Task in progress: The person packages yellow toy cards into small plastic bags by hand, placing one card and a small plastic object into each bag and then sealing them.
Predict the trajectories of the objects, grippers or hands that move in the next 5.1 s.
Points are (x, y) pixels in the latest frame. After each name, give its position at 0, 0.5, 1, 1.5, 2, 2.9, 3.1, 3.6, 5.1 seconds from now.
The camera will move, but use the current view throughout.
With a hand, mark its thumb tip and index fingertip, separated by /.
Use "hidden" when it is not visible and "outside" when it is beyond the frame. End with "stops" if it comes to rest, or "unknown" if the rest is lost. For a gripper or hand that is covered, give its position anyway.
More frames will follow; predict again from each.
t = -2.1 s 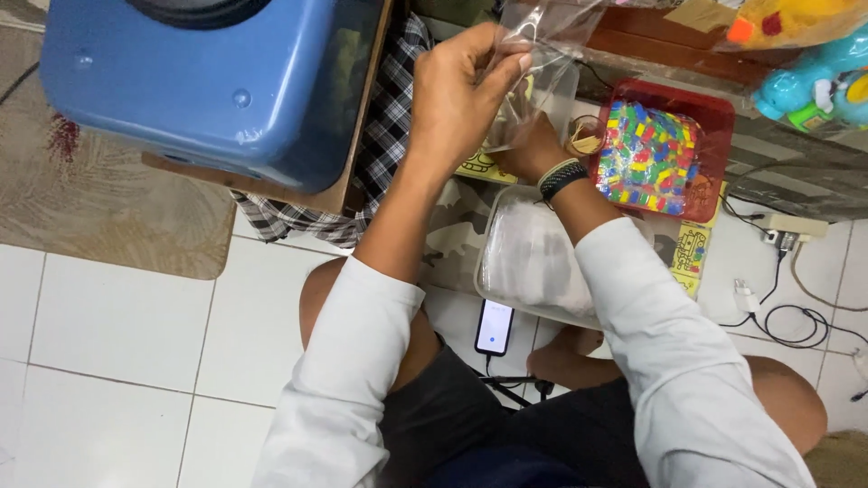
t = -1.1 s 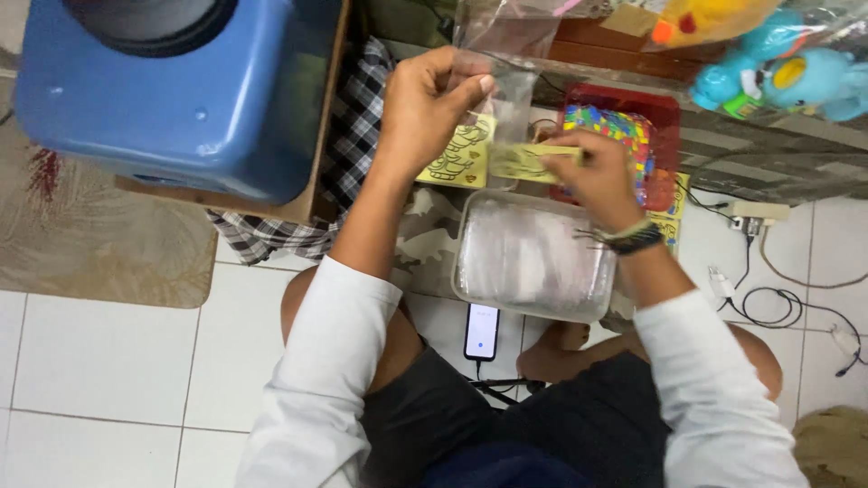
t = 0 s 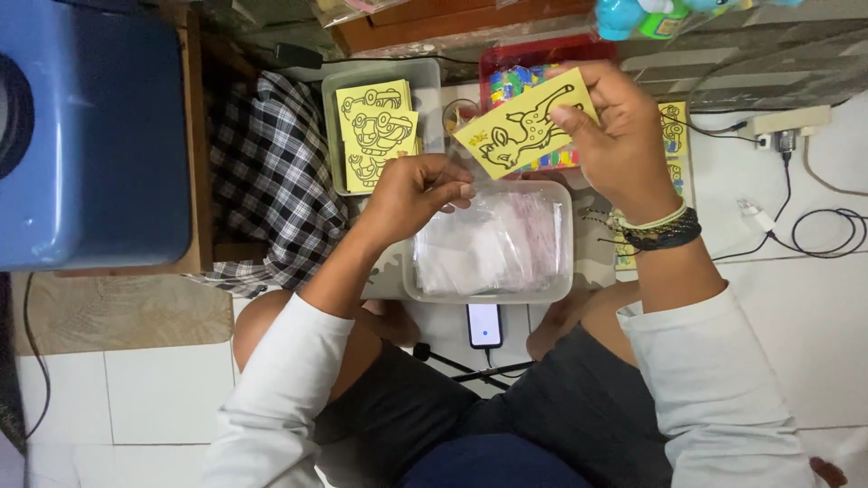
clear plastic bag: (454, 203) (452, 202) (466, 167) (456, 130) (433, 124) (427, 117) (436, 122) (448, 142) (459, 137)
yellow card with deer drawing: (526, 125) (494, 146) (453, 190) (444, 162) (422, 149) (421, 148) (429, 150) (441, 161) (450, 164)
small strip of colorful plastic pieces: hidden hidden hidden hidden hidden (563, 60) (539, 94) (461, 143) (461, 185)
left hand: (466, 191)/(467, 188) (463, 191)/(465, 187) (455, 172)/(454, 170) (436, 162)/(438, 142) (409, 151)/(402, 129) (414, 149)/(414, 127) (420, 152)/(417, 138) (433, 167)/(432, 152) (451, 167)/(456, 151)
right hand: (556, 116)/(554, 76) (522, 128)/(506, 86) (473, 167)/(471, 155) (508, 119)/(510, 116) (564, 141)/(565, 103) (577, 84)/(581, 65) (552, 94)/(554, 82) (482, 134)/(474, 130) (474, 125)/(462, 91)

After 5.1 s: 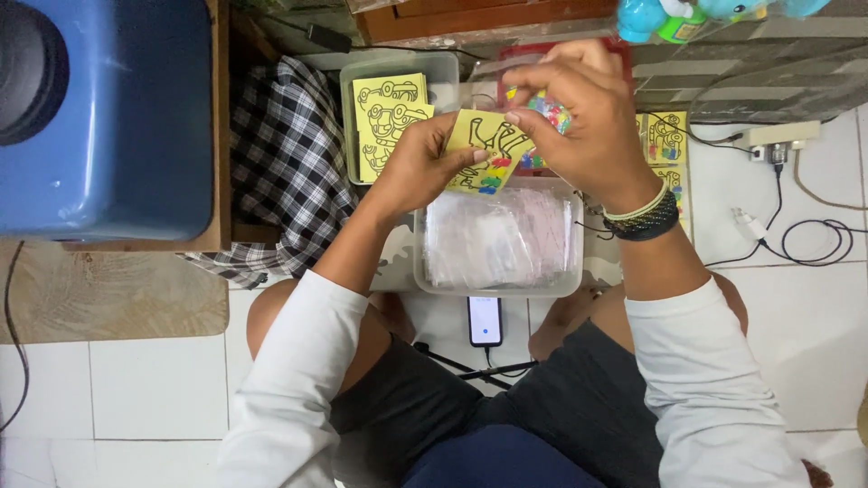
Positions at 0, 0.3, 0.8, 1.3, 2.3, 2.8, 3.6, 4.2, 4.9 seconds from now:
clear plastic bag: (496, 126) (483, 107) (474, 135) (402, 69) (407, 62) (404, 62) (399, 62) (401, 62) (488, 137)
yellow card with deer drawing: (486, 152) (480, 137) (473, 149) (406, 94) (410, 94) (408, 92) (404, 91) (404, 93) (479, 154)
small strip of colorful plastic pieces: (495, 174) (498, 157) (491, 165) (428, 118) (421, 119) (421, 118) (415, 118) (414, 122) (473, 170)
left hand: (482, 157)/(488, 142) (477, 141)/(481, 131) (473, 128)/(478, 123) (398, 93)/(397, 79) (393, 93)/(393, 72) (394, 91)/(393, 68) (388, 88)/(386, 64) (389, 94)/(387, 69) (464, 156)/(458, 146)
right hand: (516, 113)/(509, 78) (524, 109)/(544, 59) (510, 118)/(510, 117) (512, 90)/(506, 83) (474, 105)/(495, 92) (471, 100)/(489, 89) (484, 110)/(479, 94) (499, 92)/(495, 83) (541, 101)/(551, 91)

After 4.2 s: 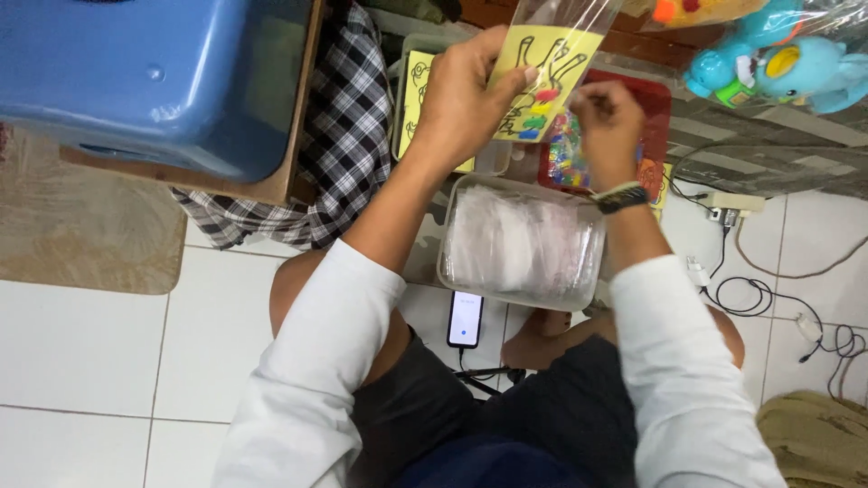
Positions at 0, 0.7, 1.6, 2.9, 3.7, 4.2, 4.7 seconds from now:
clear plastic bag: (551, 49) (645, 150) (670, 149) (660, 141) (660, 119) (627, 143) (624, 151)
yellow card with deer drawing: (540, 83) (630, 164) (649, 171) (643, 173) (645, 149) (625, 148) (623, 154)
small strip of colorful plastic pieces: (538, 115) (630, 178) (660, 193) (668, 193) (666, 172) (646, 172) (648, 173)
left hand: (523, 79)/(531, 52) (563, 161)/(562, 150) (567, 166)/(570, 160) (577, 118)/(571, 80) (566, 136)/(589, 100) (561, 133)/(579, 103) (557, 129)/(558, 123)
right hand: (579, 104)/(581, 95) (681, 130)/(702, 124) (625, 149)/(647, 129) (636, 130)/(623, 145) (621, 140)/(676, 80) (605, 141)/(616, 123) (611, 135)/(620, 135)

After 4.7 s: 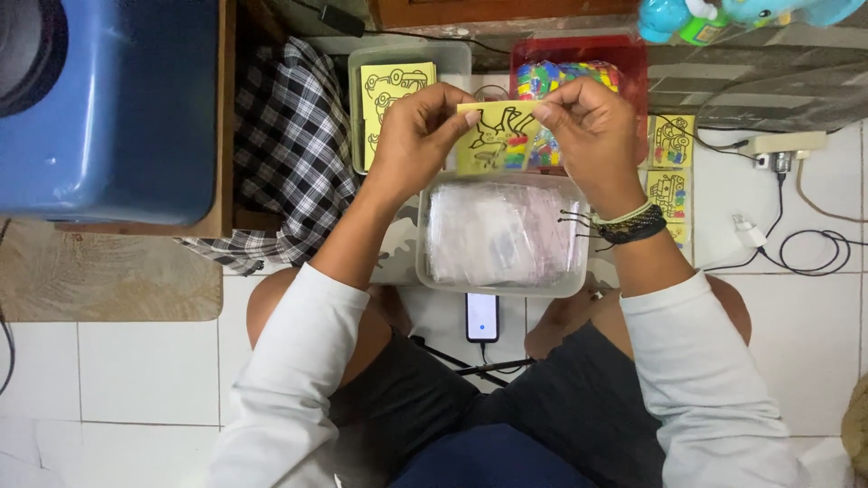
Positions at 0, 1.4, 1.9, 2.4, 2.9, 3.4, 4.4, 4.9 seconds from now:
clear plastic bag: (496, 134) hidden (690, 244) (675, 246) (667, 236) stops
yellow card with deer drawing: (496, 137) hidden (690, 244) (675, 246) (667, 236) stops
small strip of colorful plastic pieces: (515, 152) hidden (680, 262) (671, 263) (680, 241) (680, 241) (680, 241) hidden
clear plastic bag: hidden hidden hidden hidden hidden hidden (490, 203) (527, 172)
left hand: (475, 119)/(475, 113) (503, 114)/(507, 109) (477, 142)/(481, 139) (475, 145)/(479, 146) (456, 136)/(463, 131) (423, 151)/(431, 138) (462, 198)/(467, 180) (443, 164)/(441, 161)

